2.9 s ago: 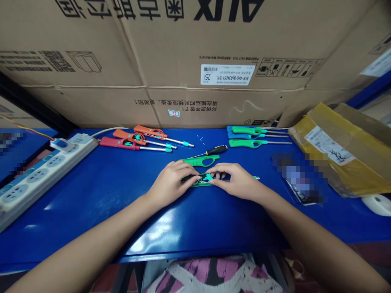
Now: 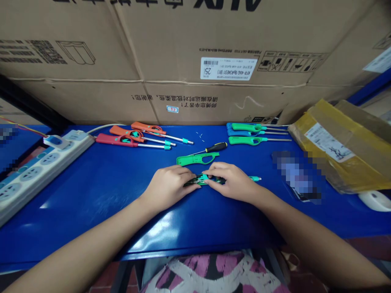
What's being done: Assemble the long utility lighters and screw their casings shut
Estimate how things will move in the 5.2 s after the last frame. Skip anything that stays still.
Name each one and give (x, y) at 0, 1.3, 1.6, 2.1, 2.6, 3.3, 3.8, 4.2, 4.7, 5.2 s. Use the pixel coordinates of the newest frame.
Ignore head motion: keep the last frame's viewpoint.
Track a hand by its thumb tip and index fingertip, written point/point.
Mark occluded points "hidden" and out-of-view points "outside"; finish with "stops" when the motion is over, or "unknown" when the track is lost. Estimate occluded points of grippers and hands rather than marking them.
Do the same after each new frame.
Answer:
left hand: (201, 185)/(195, 180) (200, 186)/(198, 177) (197, 178)/(200, 175) (196, 182)/(199, 180) (199, 194)/(200, 180) (202, 182)/(201, 182) (203, 185)/(203, 182) (203, 185)/(205, 182) (202, 180)/(204, 174) (196, 174)/(203, 172)
right hand: (206, 180)/(200, 177) (206, 180)/(202, 178) (207, 182)/(202, 179) (207, 185)/(204, 177) (209, 191)/(210, 187) (213, 188)/(212, 181) (213, 189)/(209, 176) (214, 188)/(210, 184) (211, 183)/(208, 176) (212, 178)/(208, 173)

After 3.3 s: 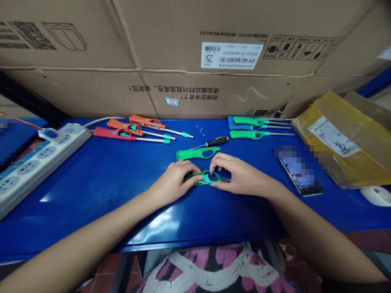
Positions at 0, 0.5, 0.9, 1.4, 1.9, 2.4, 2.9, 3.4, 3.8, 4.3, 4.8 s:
green long utility lighter: (206, 179) (207, 178) (207, 177) (207, 172) (206, 173) (210, 173) (212, 173) (212, 174) (206, 173) stops
left hand: (202, 177)/(201, 176) (203, 180)/(203, 176) (203, 179)/(205, 176) (202, 175)/(204, 169) (196, 169)/(203, 166) (202, 180)/(212, 169) (201, 196)/(211, 173) (201, 200)/(213, 172) (190, 175)/(196, 170) (193, 176)/(194, 175) (193, 175)/(194, 174)
right hand: (213, 183)/(212, 176) (213, 184)/(210, 171) (214, 183)/(210, 178) (211, 177)/(208, 171) (212, 173)/(209, 167) (225, 166)/(224, 166) (225, 174)/(222, 176) (227, 181)/(222, 179) (223, 179)/(220, 174) (212, 179)/(215, 180) (215, 176)/(215, 177)

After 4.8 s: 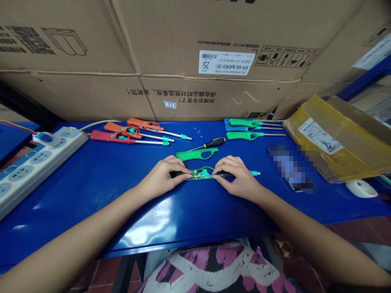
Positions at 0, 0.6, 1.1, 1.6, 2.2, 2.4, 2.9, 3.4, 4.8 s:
left hand: (193, 176)/(194, 175) (200, 187)/(209, 179) (203, 193)/(209, 178) (200, 189)/(207, 177) (189, 175)/(198, 169) (189, 174)/(199, 170) (186, 180)/(205, 174) (187, 178)/(203, 174) (189, 181)/(208, 172)
right hand: (214, 175)/(214, 177) (218, 176)/(214, 177) (217, 175)/(213, 176) (216, 175)/(212, 176) (207, 172)/(207, 172) (206, 172)/(207, 172) (206, 172)/(205, 166) (205, 171)/(205, 170) (209, 179)/(208, 172)

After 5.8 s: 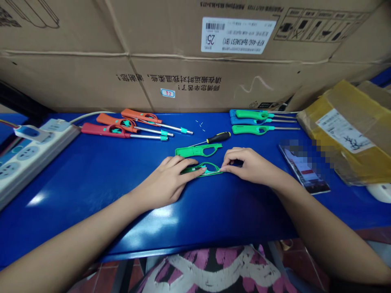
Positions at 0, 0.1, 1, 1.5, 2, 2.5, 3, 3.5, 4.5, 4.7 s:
green lighter casing half: (198, 151) (198, 151) (199, 152) (201, 156) (200, 158) (198, 168) stops
left hand: (186, 179)/(206, 170) (186, 179)/(206, 170) (179, 157)/(179, 151) (179, 158)/(180, 156) (183, 165)/(182, 155) (185, 178)/(187, 168) (187, 179)/(187, 169) (186, 180)/(188, 168) (189, 177)/(194, 171) (191, 178)/(196, 174)
right hand: (220, 169)/(225, 172) (221, 168)/(225, 172) (222, 154)/(218, 142) (224, 158)/(215, 157) (218, 163)/(218, 159) (218, 174)/(221, 170) (219, 174)/(222, 170) (219, 174)/(223, 170) (214, 171)/(211, 167) (214, 171)/(214, 170)

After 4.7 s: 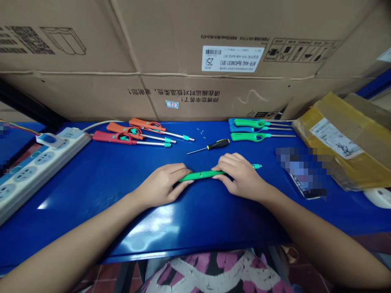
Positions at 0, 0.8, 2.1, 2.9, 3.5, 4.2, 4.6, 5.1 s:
green long utility lighter: (203, 175) (204, 169) (204, 166) (205, 165) (206, 174) (206, 174) (206, 177) (205, 179)
green lighter casing half: (200, 174) (199, 168) (200, 165) (200, 165) (203, 174) (202, 176) (202, 179) (202, 179)
left hand: (192, 182)/(197, 178) (195, 169)/(197, 164) (190, 172)/(191, 162) (185, 163)/(186, 161) (194, 179)/(196, 172) (199, 182)/(199, 169) (199, 184)/(207, 174) (199, 183)/(204, 176)
right hand: (214, 175)/(214, 174) (212, 175)/(204, 165) (219, 171)/(217, 166) (215, 171)/(211, 159) (209, 179)/(206, 174) (206, 180)/(202, 170) (208, 177)/(210, 178) (205, 180)/(204, 179)

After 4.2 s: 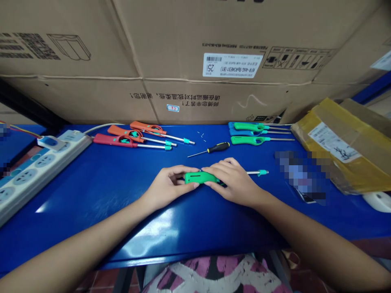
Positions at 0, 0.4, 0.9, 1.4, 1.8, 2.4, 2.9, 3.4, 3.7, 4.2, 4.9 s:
green long utility lighter: (206, 177) (206, 180) (206, 182) (208, 177) (207, 172) (208, 173) (209, 176) (210, 178) (210, 177) (212, 178) (216, 178)
black and yellow screwdriver: (214, 149) (214, 149) (214, 149) (214, 149) (214, 149) (214, 149) (215, 153) (231, 145) (232, 149) (231, 149) (239, 150)
small silver screw: hidden hidden hidden hidden hidden hidden hidden (204, 141) (204, 141) (204, 142) (200, 154)
left hand: (199, 185)/(199, 172) (199, 187)/(207, 178) (200, 186)/(205, 180) (197, 181)/(199, 172) (194, 178)/(197, 172) (190, 173)/(193, 171) (195, 183)/(197, 172) (191, 184)/(197, 173) (191, 184)/(198, 173) unknown
right hand: (207, 183)/(203, 173) (208, 181)/(210, 181) (205, 184)/(205, 182) (209, 178)/(210, 177) (214, 175)/(213, 172) (223, 160)/(221, 153) (222, 155)/(221, 150) (234, 150)/(235, 147) (234, 152)/(235, 150) (233, 152)/(234, 150) (249, 142)/(247, 144)

